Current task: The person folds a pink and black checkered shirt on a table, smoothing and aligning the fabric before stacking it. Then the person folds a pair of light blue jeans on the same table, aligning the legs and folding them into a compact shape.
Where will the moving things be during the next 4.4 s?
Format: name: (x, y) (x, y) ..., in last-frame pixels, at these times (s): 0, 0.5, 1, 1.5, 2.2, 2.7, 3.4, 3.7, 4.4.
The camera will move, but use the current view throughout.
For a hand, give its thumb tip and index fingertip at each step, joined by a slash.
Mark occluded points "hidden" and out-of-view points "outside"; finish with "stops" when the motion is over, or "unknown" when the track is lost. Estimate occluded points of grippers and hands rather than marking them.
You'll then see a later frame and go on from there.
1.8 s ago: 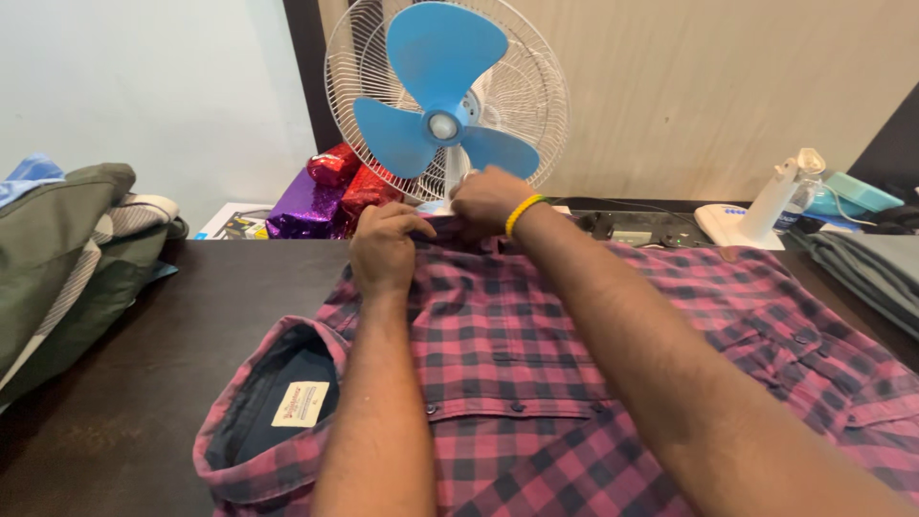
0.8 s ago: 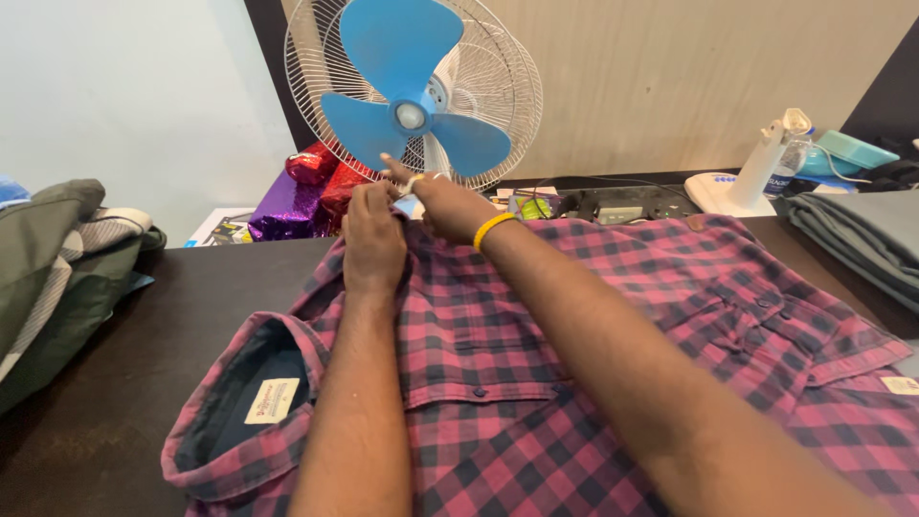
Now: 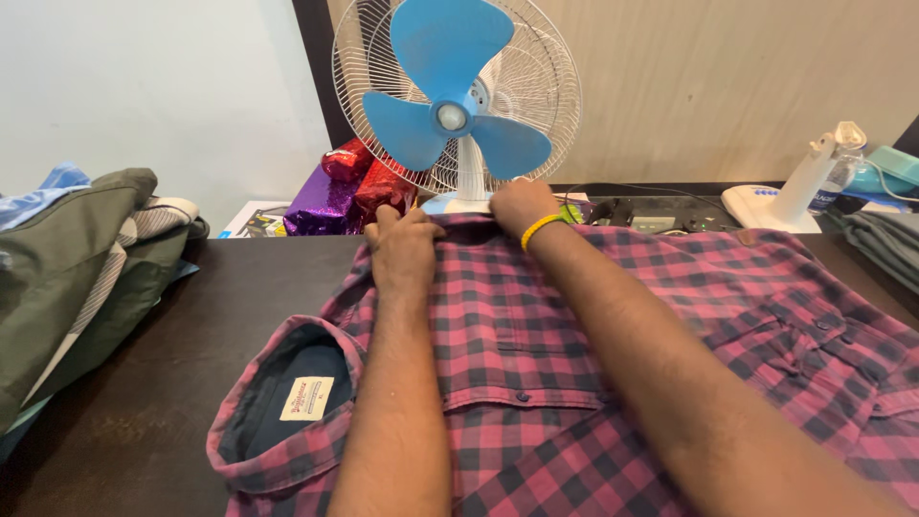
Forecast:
pink and black checkered shirt: (560, 385) (565, 384) (559, 384) (538, 374) (559, 395) (565, 398) (582, 407) (567, 406) (568, 399)
left hand: (434, 232)/(444, 235) (446, 253)/(415, 232) (439, 254)/(401, 221) (409, 231)/(385, 198) (426, 217)/(338, 243) (394, 276)/(393, 230) (519, 252)/(549, 202) (554, 258)/(514, 245) (517, 203)/(514, 206)
right hand: (502, 207)/(505, 211) (549, 229)/(540, 210) (685, 161)/(684, 140) (786, 190)/(781, 158) (764, 401)/(737, 392) (825, 410)/(780, 391) (854, 437)/(785, 392) (817, 430)/(786, 416) (832, 454)/(778, 344)

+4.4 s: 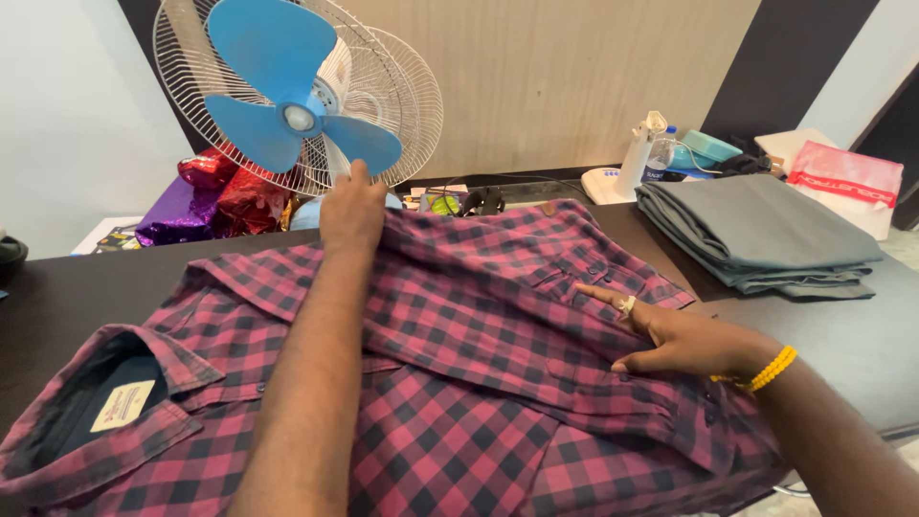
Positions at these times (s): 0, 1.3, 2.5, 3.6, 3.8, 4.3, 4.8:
left hand: (375, 195)/(373, 198) (351, 243)/(316, 223) (447, 291)/(419, 266) (361, 345)/(303, 305) (355, 336)/(303, 297) (321, 344)/(318, 307) (114, 439)/(119, 396)
right hand: (607, 370)/(572, 291) (556, 235)/(573, 218) (568, 306)/(587, 291) (529, 345)/(532, 297) (528, 336)/(534, 289) (525, 316)/(535, 262) (571, 375)/(550, 349)

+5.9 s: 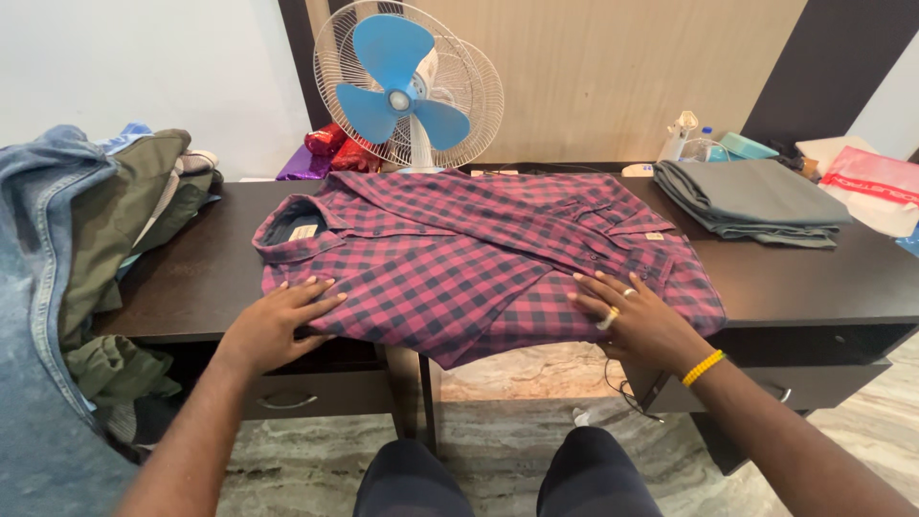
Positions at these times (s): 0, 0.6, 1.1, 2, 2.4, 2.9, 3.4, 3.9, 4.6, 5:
pink and black checkered shirt: (481, 256) (477, 259) (473, 249) (470, 243) stops
left hand: (327, 341)/(343, 296) (325, 342)/(338, 296) (309, 335)/(335, 305) (295, 234)/(287, 227) (304, 242)/(285, 240) (457, 275)/(466, 248) (394, 262)/(391, 234) (520, 260)/(535, 247) (601, 230)/(599, 206) (628, 221)/(626, 214)
right hand: (595, 350)/(569, 294) (627, 341)/(591, 317) (658, 308)/(620, 289) (642, 232)/(647, 214) (648, 223)/(668, 197) (486, 246)/(488, 243) (575, 275)/(593, 249) (660, 250)/(658, 234) (694, 268)/(686, 244) (694, 266)/(725, 236)

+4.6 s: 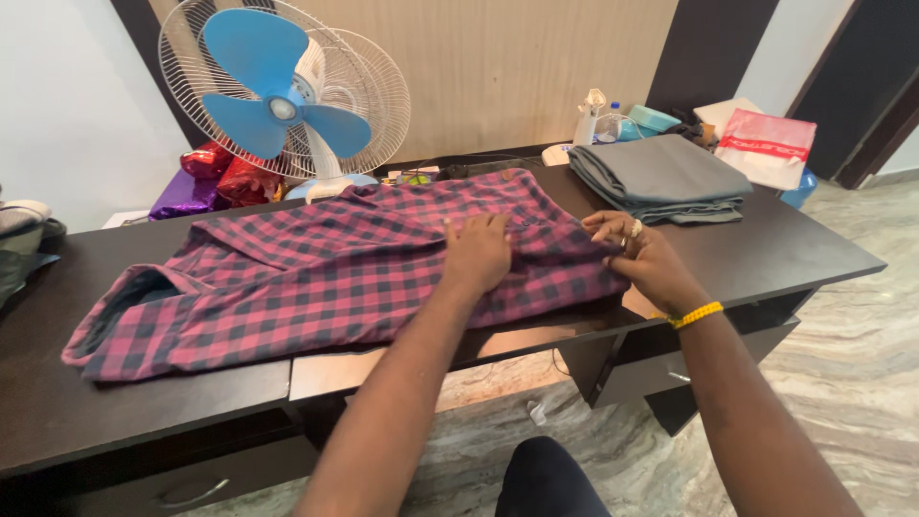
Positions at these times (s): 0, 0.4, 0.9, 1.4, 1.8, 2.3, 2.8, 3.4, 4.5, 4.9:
pink and black checkered shirt: (370, 273) (371, 272) (371, 275) (373, 273) (360, 271) (369, 274) (387, 267) (376, 268) (399, 285) (399, 287)
left hand: (514, 238)/(509, 211) (540, 223)/(537, 216) (536, 221)/(546, 211) (516, 223)/(508, 195) (431, 225)/(413, 223) (341, 235)/(344, 224) (353, 297)/(354, 270) (234, 317)/(207, 285) (250, 344)/(218, 311) (284, 268)/(259, 246)
right hand: (607, 270)/(596, 247) (608, 265)/(633, 228) (598, 281)/(588, 273) (611, 289)/(628, 259) (513, 256)/(512, 231) (480, 276)/(495, 244) (386, 293)/(374, 269) (462, 272)/(484, 235) (502, 287)/(519, 250) (481, 238)/(487, 213)

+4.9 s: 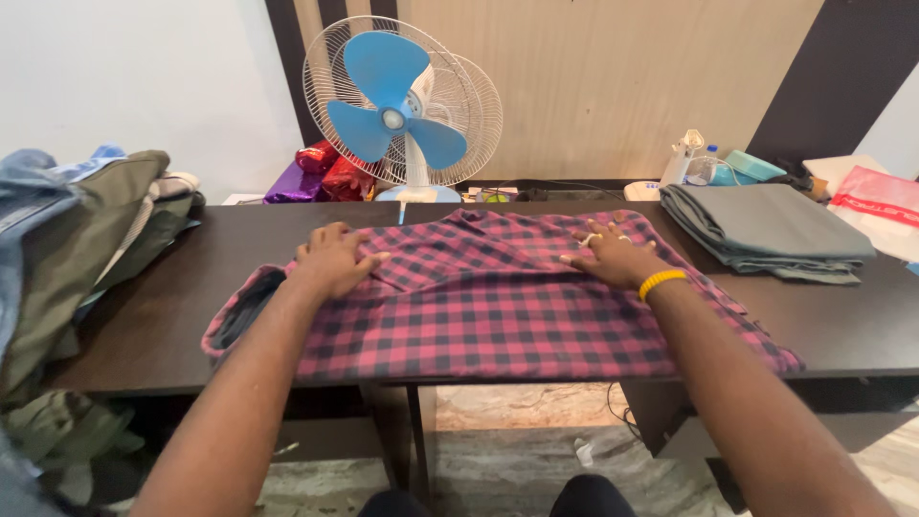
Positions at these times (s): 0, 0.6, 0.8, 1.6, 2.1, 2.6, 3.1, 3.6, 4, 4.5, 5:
pink and black checkered shirt: (481, 294) (495, 291) (497, 291) (478, 291) (493, 273) (491, 294) (487, 305) (487, 300) (491, 306) (485, 296) (480, 299)
left hand: (384, 259)/(363, 236) (402, 234)/(379, 226) (399, 213)/(376, 211) (382, 216)/(385, 214) (363, 200)/(367, 191) (313, 262)/(330, 235) (359, 301)/(372, 255) (455, 324)/(460, 312) (475, 307)/(461, 312) (460, 279)/(447, 255) (393, 274)/(377, 252)
right hand: (569, 260)/(577, 237) (606, 243)/(606, 230) (619, 225)/(616, 206) (626, 214)/(631, 206) (671, 201)/(669, 188) (728, 282)/(719, 263) (715, 342)/(708, 326) (730, 347)/(718, 325) (769, 292)/(739, 312) (552, 299)/(566, 261) (608, 296)/(619, 261)

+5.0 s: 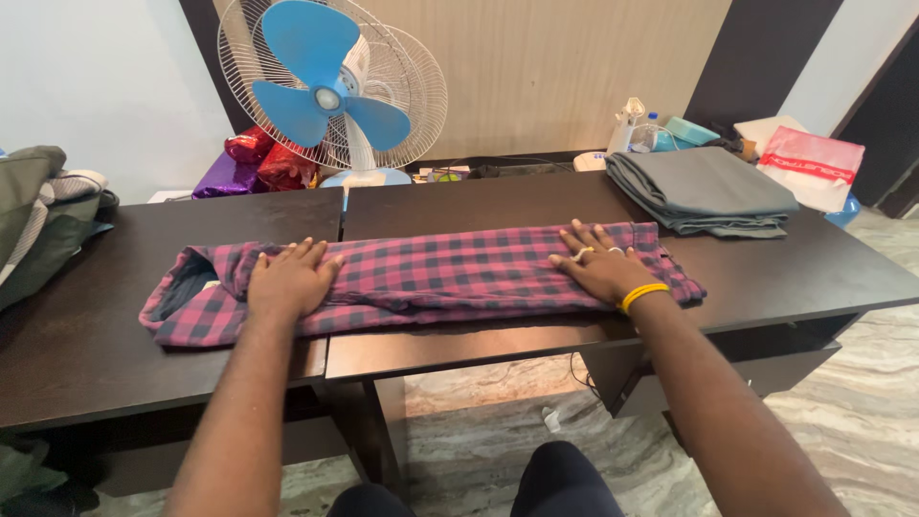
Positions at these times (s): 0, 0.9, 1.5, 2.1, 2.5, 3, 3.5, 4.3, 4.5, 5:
left hand: (339, 260)/(320, 239) (485, 324)/(497, 299) (430, 298)/(459, 286) (438, 264)/(408, 278) (497, 281)/(477, 242) (467, 281)/(430, 239) (314, 284)/(280, 255) (270, 285)/(251, 254) (291, 283)/(293, 253) (362, 296)/(330, 259)
right hand: (553, 263)/(563, 228) (578, 309)/(557, 296) (663, 280)/(632, 264) (641, 243)/(621, 233) (500, 257)/(485, 240) (522, 264)/(553, 231) (544, 254)/(569, 225) (570, 253)/(582, 228) (550, 259)/(565, 226) (538, 290)/(558, 251)

